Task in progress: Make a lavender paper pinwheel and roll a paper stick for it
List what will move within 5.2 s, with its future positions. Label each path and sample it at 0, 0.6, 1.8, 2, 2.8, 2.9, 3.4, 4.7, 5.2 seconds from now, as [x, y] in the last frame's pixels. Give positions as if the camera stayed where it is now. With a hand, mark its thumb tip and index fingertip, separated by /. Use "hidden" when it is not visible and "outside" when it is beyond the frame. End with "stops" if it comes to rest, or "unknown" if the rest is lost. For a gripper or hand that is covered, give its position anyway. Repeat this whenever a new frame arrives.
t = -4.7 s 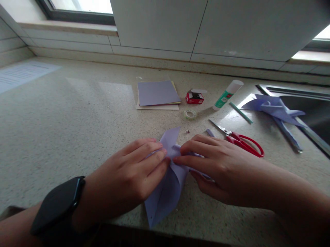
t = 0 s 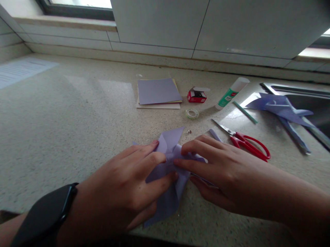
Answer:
left hand: [155, 189]/[174, 177] [156, 190]/[173, 178] [155, 185]/[172, 167] [155, 185]/[171, 168] [157, 182]/[170, 167] [158, 183]/[170, 167] [158, 185]/[171, 166] [143, 206]/[155, 207] [150, 185]/[159, 192]

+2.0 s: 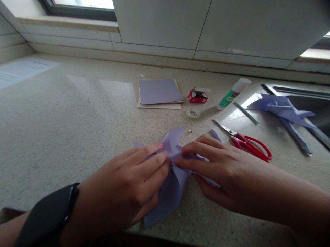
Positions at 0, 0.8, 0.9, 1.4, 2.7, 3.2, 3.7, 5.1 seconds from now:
left hand: [156, 184]/[172, 167] [159, 182]/[171, 166] [159, 182]/[171, 167] [159, 184]/[172, 165] [144, 205]/[156, 206] [152, 184]/[160, 191] [165, 164]/[168, 162] [158, 184]/[169, 175]

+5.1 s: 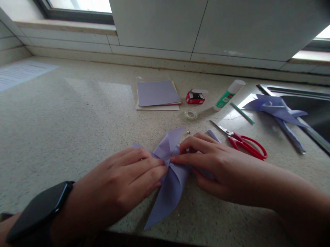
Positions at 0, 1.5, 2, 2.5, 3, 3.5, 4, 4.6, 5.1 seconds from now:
lavender pinwheel paper: [170, 172] [170, 172] [170, 172] [171, 171] [174, 177] [173, 169] [186, 130] [171, 104] [133, 118]
left hand: [157, 185]/[168, 176] [159, 185]/[169, 176] [158, 183]/[170, 174] [157, 181]/[171, 172] [157, 179]/[167, 168] [158, 197]/[161, 145] [124, 135]/[123, 156] [129, 154]/[171, 148] unknown
right hand: [193, 171]/[169, 164] [192, 174]/[169, 164] [190, 174]/[170, 164] [192, 175]/[175, 164] [193, 181]/[176, 168] [195, 157]/[187, 152] [214, 120]/[223, 119] [199, 132]/[202, 127] [159, 154]/[158, 145]

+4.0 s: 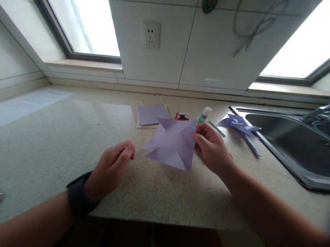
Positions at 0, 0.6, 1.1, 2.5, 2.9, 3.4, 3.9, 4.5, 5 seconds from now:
lavender pinwheel paper: [173, 143] [161, 128] [139, 136] [143, 133] [142, 134] [144, 145] [143, 142] [141, 141] [150, 150]
left hand: [132, 147]/[130, 162] [138, 156]/[162, 154] unknown
right hand: [190, 135]/[196, 135] [173, 142]/[177, 140] [155, 157]/[154, 152] [178, 143]/[178, 142] [177, 145]/[172, 142] [180, 147]/[177, 145] [185, 145]/[184, 140] [183, 144]/[182, 142] [186, 143]/[189, 142]

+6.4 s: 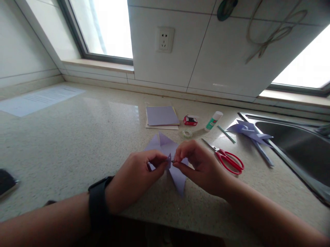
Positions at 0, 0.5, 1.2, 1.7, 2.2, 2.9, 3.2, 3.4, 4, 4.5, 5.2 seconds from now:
lavender pinwheel paper: [165, 155] [165, 153] [165, 154] [165, 154] [166, 153] [168, 155] [169, 156] [169, 156] [169, 154] [169, 158] [173, 165]
small metal thumbtack: [172, 162] [172, 165] [173, 168] [173, 168] [172, 167] [173, 167] [172, 168] [173, 168] [172, 166] [170, 166] [167, 169]
left hand: [170, 163]/[171, 163] [168, 168]/[171, 166] [169, 172]/[173, 170] [169, 171]/[172, 170] [169, 171]/[172, 167] [168, 168]/[173, 165] [169, 171]/[174, 166] [170, 171]/[174, 166] [166, 169]/[173, 163] [163, 169]/[168, 167] [161, 172]/[162, 170]
right hand: [176, 165]/[181, 160] [177, 167]/[191, 164] [177, 169]/[188, 165] [177, 170]/[190, 167] [176, 170]/[190, 167] [177, 170]/[194, 167] [176, 170]/[193, 167] [176, 169]/[194, 166] [177, 169]/[188, 164] [179, 166]/[186, 159] [193, 160]/[192, 161]

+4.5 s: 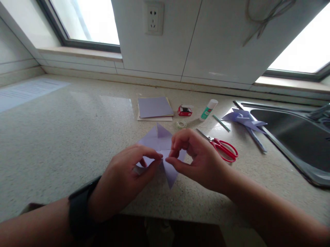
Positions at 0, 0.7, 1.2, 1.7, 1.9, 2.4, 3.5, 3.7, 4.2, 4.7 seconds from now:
lavender pinwheel paper: [161, 150] [165, 157] [163, 163] [163, 160] [164, 159] [164, 160] [167, 161] [166, 161] [164, 163] [163, 161]
small metal thumbtack: [162, 158] [158, 161] [160, 165] [161, 165] [161, 165] hidden [159, 161] stops
left hand: [155, 162]/[159, 159] [153, 164]/[154, 163] [155, 166]/[158, 165] [155, 166]/[160, 166] [156, 167]/[160, 165] [156, 166]/[159, 164] [153, 166]/[155, 164] [152, 165]/[154, 160] stops
right hand: [170, 158]/[178, 150] [186, 151]/[186, 151] [171, 162]/[173, 157] [169, 162]/[167, 160] [168, 164]/[167, 155] [167, 166]/[171, 160] [197, 139]/[198, 134] [201, 129]/[203, 131] [181, 146]/[184, 143] [176, 149]/[174, 148]

